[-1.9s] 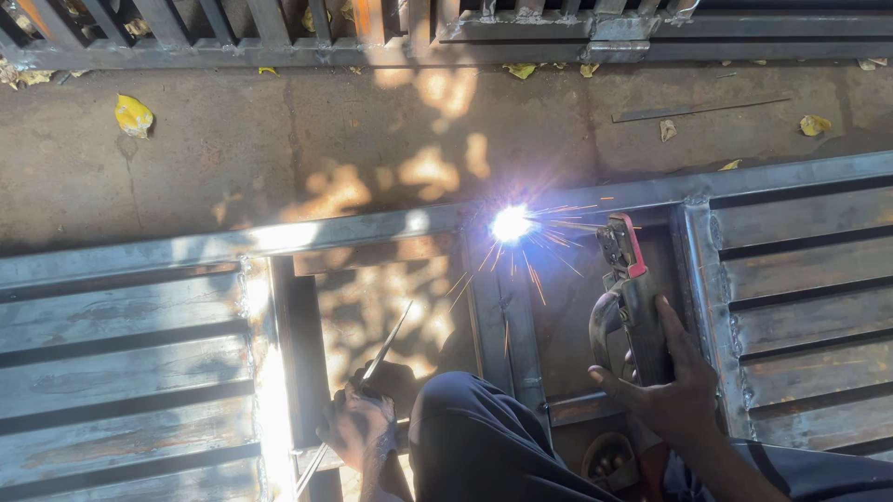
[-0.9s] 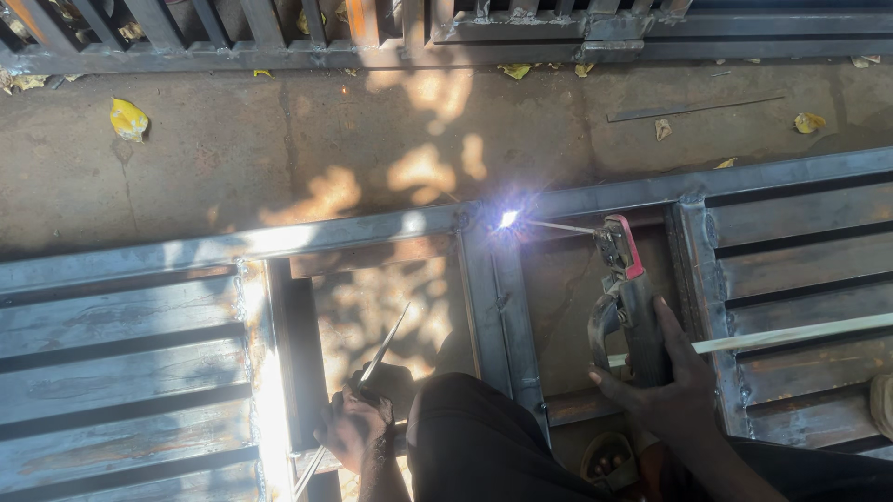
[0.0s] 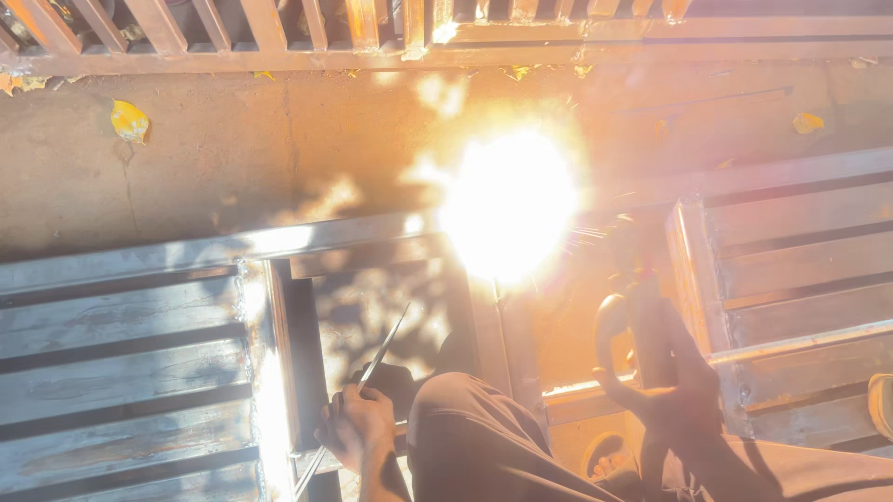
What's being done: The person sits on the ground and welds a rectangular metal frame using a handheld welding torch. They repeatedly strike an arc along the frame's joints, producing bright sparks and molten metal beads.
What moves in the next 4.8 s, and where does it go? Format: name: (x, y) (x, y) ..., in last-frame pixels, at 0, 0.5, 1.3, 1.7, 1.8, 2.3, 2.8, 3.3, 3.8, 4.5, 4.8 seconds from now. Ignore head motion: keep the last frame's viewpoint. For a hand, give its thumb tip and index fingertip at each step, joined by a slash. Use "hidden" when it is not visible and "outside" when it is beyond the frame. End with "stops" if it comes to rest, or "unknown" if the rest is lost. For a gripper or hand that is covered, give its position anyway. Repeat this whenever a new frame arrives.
black and red welding electrode holder: (638, 303) (630, 302) (665, 311) (814, 367) (856, 366) (548, 332) (338, 308) (323, 310) (329, 306) (339, 297) (335, 298)
bunch of spare welding rods: (352, 396) (355, 399) (350, 387) (345, 397) (341, 397) (334, 420) (336, 411) stops
left hand: (373, 398)/(354, 393) (371, 397)/(353, 393) (370, 394)/(353, 390) (367, 397)/(350, 393) (363, 399)/(346, 396) (363, 407)/(347, 403) (351, 400)/(344, 392) (363, 392)/(351, 386) (365, 385)/(347, 384) (361, 389)/(351, 385) (374, 389)/(347, 382)
right hand: (599, 377)/(669, 301) (595, 378)/(658, 297) (617, 390)/(700, 311) (740, 464)/(837, 362) outside/(853, 372) (594, 435)/(639, 271) (342, 382)/(363, 298) (320, 389)/(338, 318) (324, 383)/(341, 300) (334, 371)/(350, 308) (332, 371)/(344, 344)

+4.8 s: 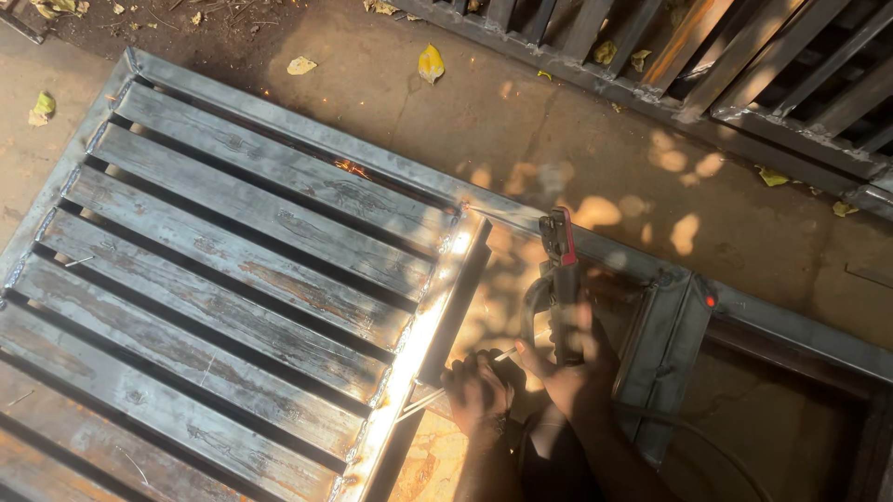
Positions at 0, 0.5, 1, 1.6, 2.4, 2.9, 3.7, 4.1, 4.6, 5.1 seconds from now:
left hand: (505, 381)/(485, 360) (490, 375)/(484, 363) (500, 378)/(485, 364) (491, 370)/(483, 363) (505, 381)/(478, 360) (492, 375)/(485, 364) (507, 383)/(484, 365) (491, 367)/(481, 360) (497, 378)/(486, 368) (504, 383)/(486, 366)
right hand: (520, 346)/(545, 330) (517, 348)/(537, 338) (517, 346)/(558, 304) (517, 349)/(546, 331) (516, 350)/(582, 291) (511, 351)/(579, 290) (511, 351)/(576, 292) (514, 349)/(579, 291) (518, 348)/(580, 291) (514, 348)/(571, 291)

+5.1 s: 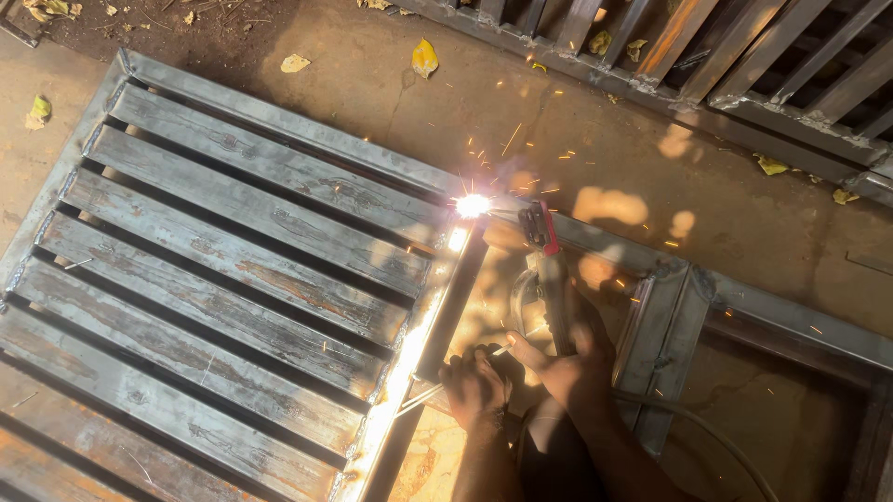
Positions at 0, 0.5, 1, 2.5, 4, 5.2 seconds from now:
left hand: (504, 374)/(485, 359) (501, 370)/(483, 356) (493, 368)/(482, 358) (498, 370)/(485, 357) (485, 360)/(480, 353) (487, 358)/(479, 353)

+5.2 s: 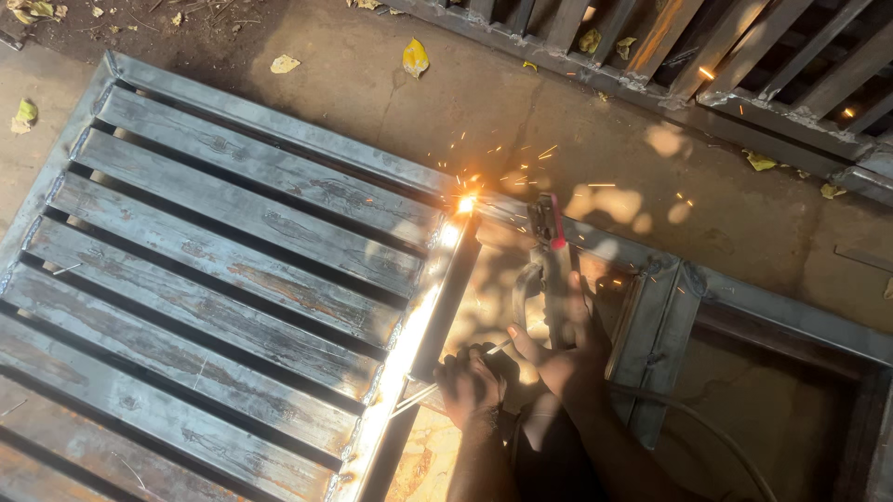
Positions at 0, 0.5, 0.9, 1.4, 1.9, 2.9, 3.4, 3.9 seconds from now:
left hand: (480, 357)/(472, 352) (483, 363)/(474, 355) (480, 361)/(476, 356) (488, 369)/(478, 360) (481, 363)/(478, 358) (483, 363)/(479, 360) (494, 374)/(479, 357) (479, 363)/(477, 357)
right hand: (510, 333)/(571, 276) (511, 329)/(567, 273) (509, 330)/(542, 282) (508, 332)/(543, 280) (507, 332)/(552, 275) (511, 328)/(552, 275) (512, 329)/(556, 278) (509, 331)/(567, 272)

